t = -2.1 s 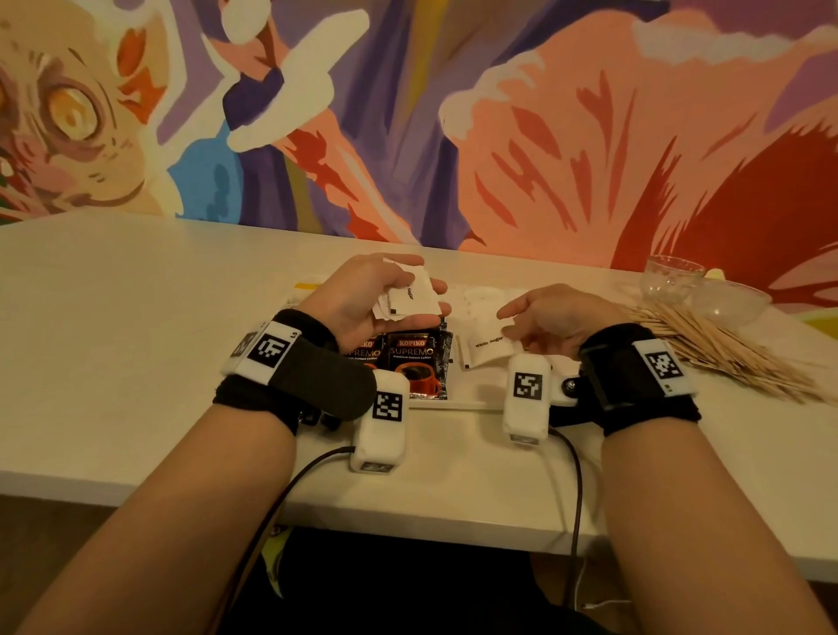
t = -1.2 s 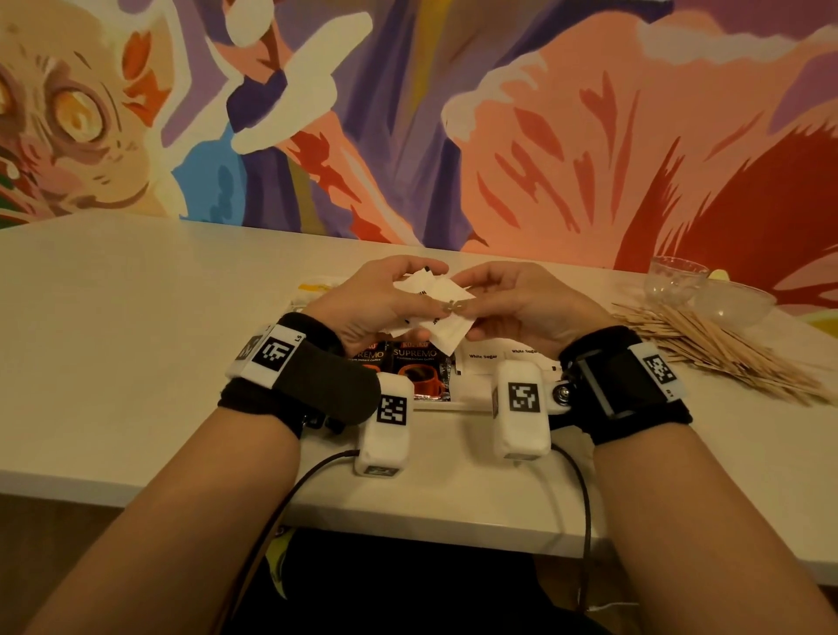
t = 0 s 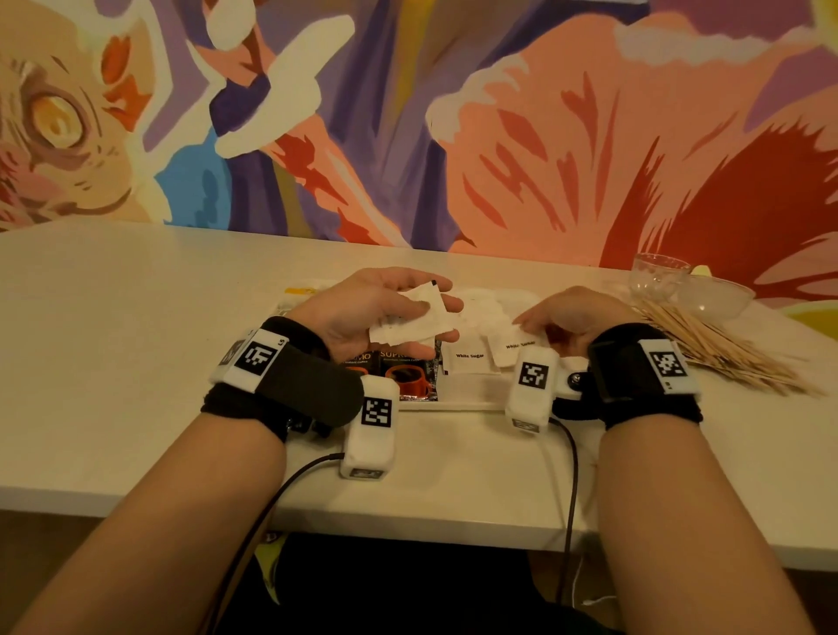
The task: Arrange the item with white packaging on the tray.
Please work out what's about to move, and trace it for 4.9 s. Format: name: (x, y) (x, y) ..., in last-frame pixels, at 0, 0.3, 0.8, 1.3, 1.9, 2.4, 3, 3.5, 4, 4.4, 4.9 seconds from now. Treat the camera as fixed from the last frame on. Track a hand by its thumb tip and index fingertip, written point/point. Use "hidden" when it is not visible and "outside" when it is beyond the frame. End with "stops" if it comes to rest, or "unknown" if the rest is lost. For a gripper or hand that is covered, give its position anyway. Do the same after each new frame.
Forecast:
white sugar packet: (416, 316) (432, 315) (431, 303) (426, 321) (477, 360) (476, 373) (476, 373) (476, 373) (474, 378) (462, 381) (462, 381)
white sugar packet: hidden hidden hidden (385, 276) (401, 297) (422, 288) (484, 323) (533, 378) (529, 381) (520, 385) (520, 385)
left hand: (428, 310)/(452, 289) (437, 313)/(447, 287) (434, 317)/(439, 274) (427, 297)/(419, 257) (413, 293)/(430, 282) (423, 309)/(430, 270) (479, 305)/(483, 274) (492, 338)/(479, 310) (474, 373)/(448, 358) (469, 336)/(441, 334) (436, 279)/(456, 282)
right hand: (525, 333)/(513, 329) (524, 325)/(515, 311) (439, 306)/(430, 290) (427, 292)/(425, 302) (497, 354)/(486, 337) (467, 304)/(460, 297) (498, 330)/(523, 319) (541, 376)/(548, 360) (507, 378)/(502, 347) (510, 332)/(498, 313) (525, 288)/(498, 284)

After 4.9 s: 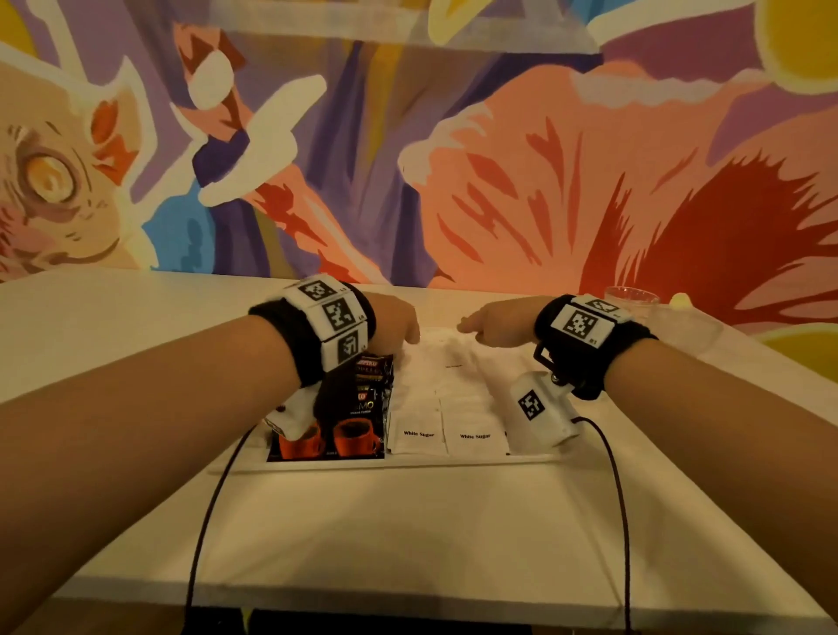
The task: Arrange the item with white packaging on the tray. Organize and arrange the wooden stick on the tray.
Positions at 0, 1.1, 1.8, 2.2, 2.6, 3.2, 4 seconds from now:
bundle of wooden stir sticks: (723, 403) (723, 403) (723, 403) (723, 403) (723, 403) (723, 403) (695, 371)
left hand: (392, 330)/(416, 329) (405, 344)/(404, 361) (413, 352)/(432, 362) (433, 396)/(444, 402) (463, 362)/(486, 358) (610, 342)/(600, 374) (579, 314)/(588, 370)
right hand: (484, 333)/(461, 327) (472, 327)/(470, 339) (485, 351)/(480, 359) (492, 380)/(482, 386) (519, 359)/(509, 361) (649, 373)/(665, 364) (581, 355)/(616, 365)

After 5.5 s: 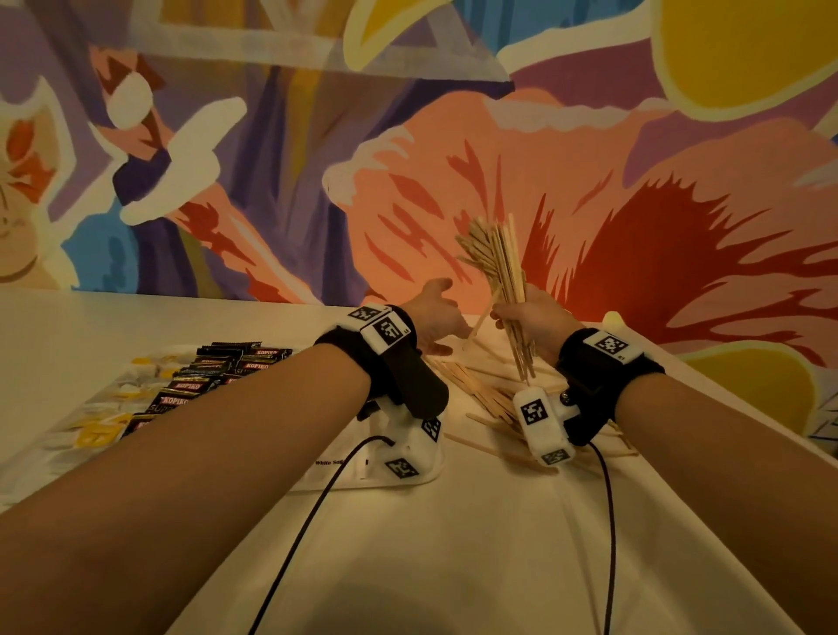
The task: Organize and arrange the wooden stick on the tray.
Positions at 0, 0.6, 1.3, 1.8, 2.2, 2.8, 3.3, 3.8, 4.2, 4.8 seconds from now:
bundle of wooden stir sticks: (507, 291) (503, 288) (516, 282) (516, 295) (511, 309) (509, 280) (495, 319) (494, 318) (478, 331) (513, 297)
loose pile of wooden stir sticks: (487, 399) (487, 399) (487, 399) (487, 399) (487, 399) (487, 399) (487, 399) (491, 465) (486, 501) (534, 446)
left hand: (471, 334)/(451, 286) (475, 243)/(469, 215) (477, 301)/(478, 324) (492, 315)/(492, 335) (491, 326)/(490, 345) (459, 325)/(468, 315) (486, 314)/(485, 277) (475, 412)/(472, 389) (440, 535)/(407, 507) (474, 365)/(478, 375)
right hand: (493, 309)/(493, 289) (490, 317)/(487, 283) (496, 315)/(496, 271) (508, 311)/(500, 300) (491, 280)/(492, 288) (484, 279)/(491, 267) (464, 310)/(466, 316) (464, 306)/(468, 316) (450, 326)/(455, 346) (478, 299)/(482, 276)

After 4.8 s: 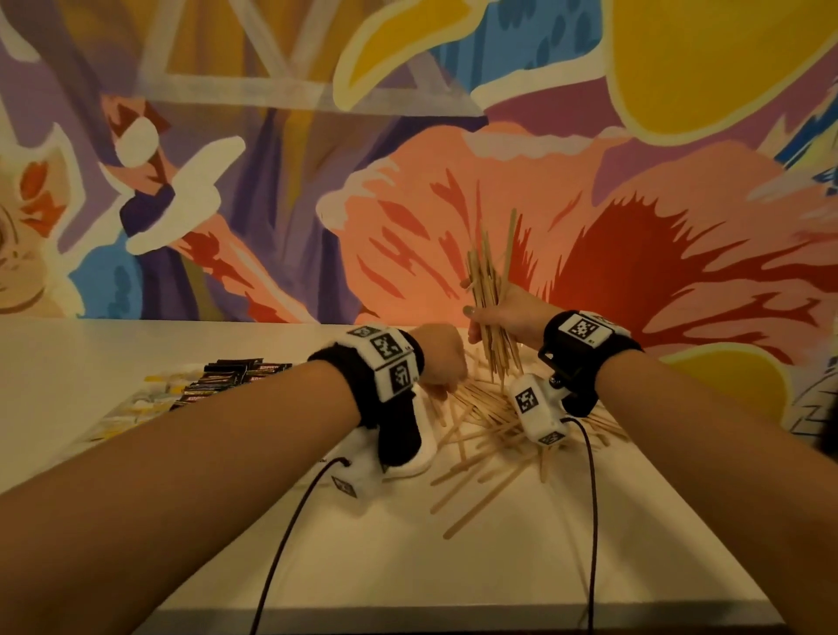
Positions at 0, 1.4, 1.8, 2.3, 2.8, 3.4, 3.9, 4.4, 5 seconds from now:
bundle of wooden stir sticks: (491, 308) (519, 312) (464, 308) (434, 294) (414, 261) (390, 281) (377, 283) (370, 288) (367, 296)
loose pile of wooden stir sticks: (495, 419) (505, 418) (460, 409) stops
left hand: (457, 369)/(462, 377) (471, 361)/(474, 366) (501, 264)/(468, 302) (459, 269)/(457, 289) (422, 224)/(428, 243) (420, 261)/(410, 269) (409, 294)/(398, 313) (401, 289)/(386, 302) (403, 306)/(385, 313)
right hand: (459, 310)/(463, 290) (491, 301)/(493, 308) (434, 321)/(435, 318) (416, 329)/(450, 265) (472, 308)/(436, 346) (410, 316)/(371, 329) (393, 306)/(354, 309) (406, 173)/(405, 193) (350, 187)/(364, 205)

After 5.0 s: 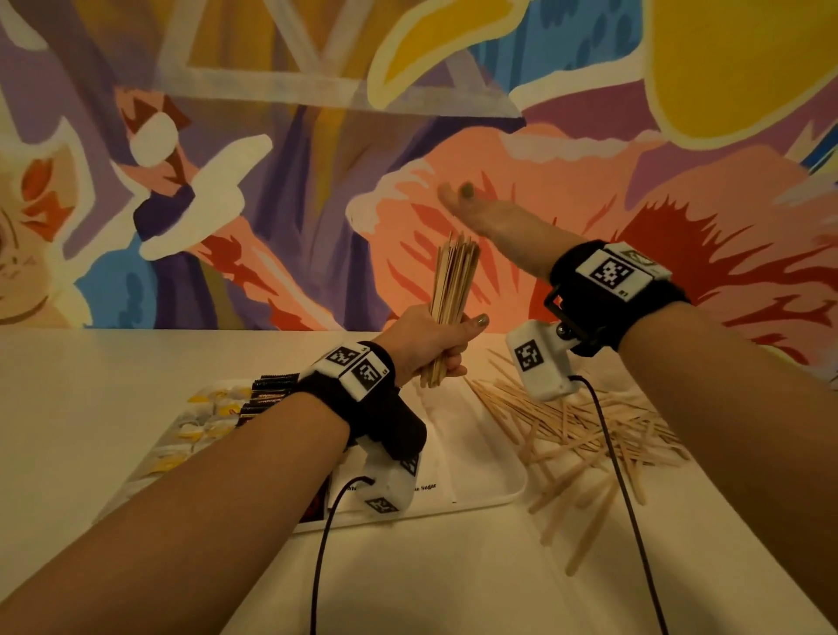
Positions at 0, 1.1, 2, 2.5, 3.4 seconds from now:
bundle of wooden stir sticks: (448, 310) (446, 304) (450, 316) (456, 310) (481, 316)
left hand: (487, 321)/(468, 328) (480, 297)/(468, 321) (508, 329)/(473, 350) (471, 260)/(454, 212) (502, 255)/(505, 240)
right hand: (444, 195)/(440, 212) (470, 314)/(413, 337) (429, 359)/(433, 358) (456, 327)/(423, 342) (464, 355)/(465, 357)

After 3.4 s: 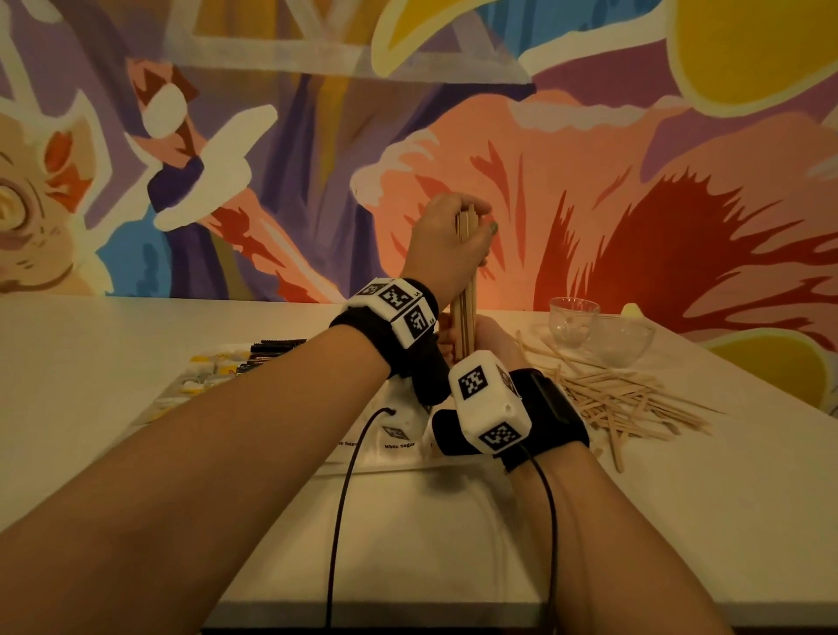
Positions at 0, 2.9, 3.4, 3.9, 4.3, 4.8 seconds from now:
bundle of wooden stir sticks: (465, 281) (429, 356) (436, 369) (441, 375) (445, 382) hidden
loose pile of wooden stir sticks: (618, 399) (618, 399) (618, 399) (618, 399) (618, 399) (559, 407)
left hand: (488, 219)/(489, 203) (411, 305)/(414, 334) unknown
right hand: (450, 322)/(447, 321) (439, 352)/(437, 352) (455, 358)/(454, 354) (460, 368)/(452, 365) (546, 326)/(537, 327) (580, 388)/(579, 385)

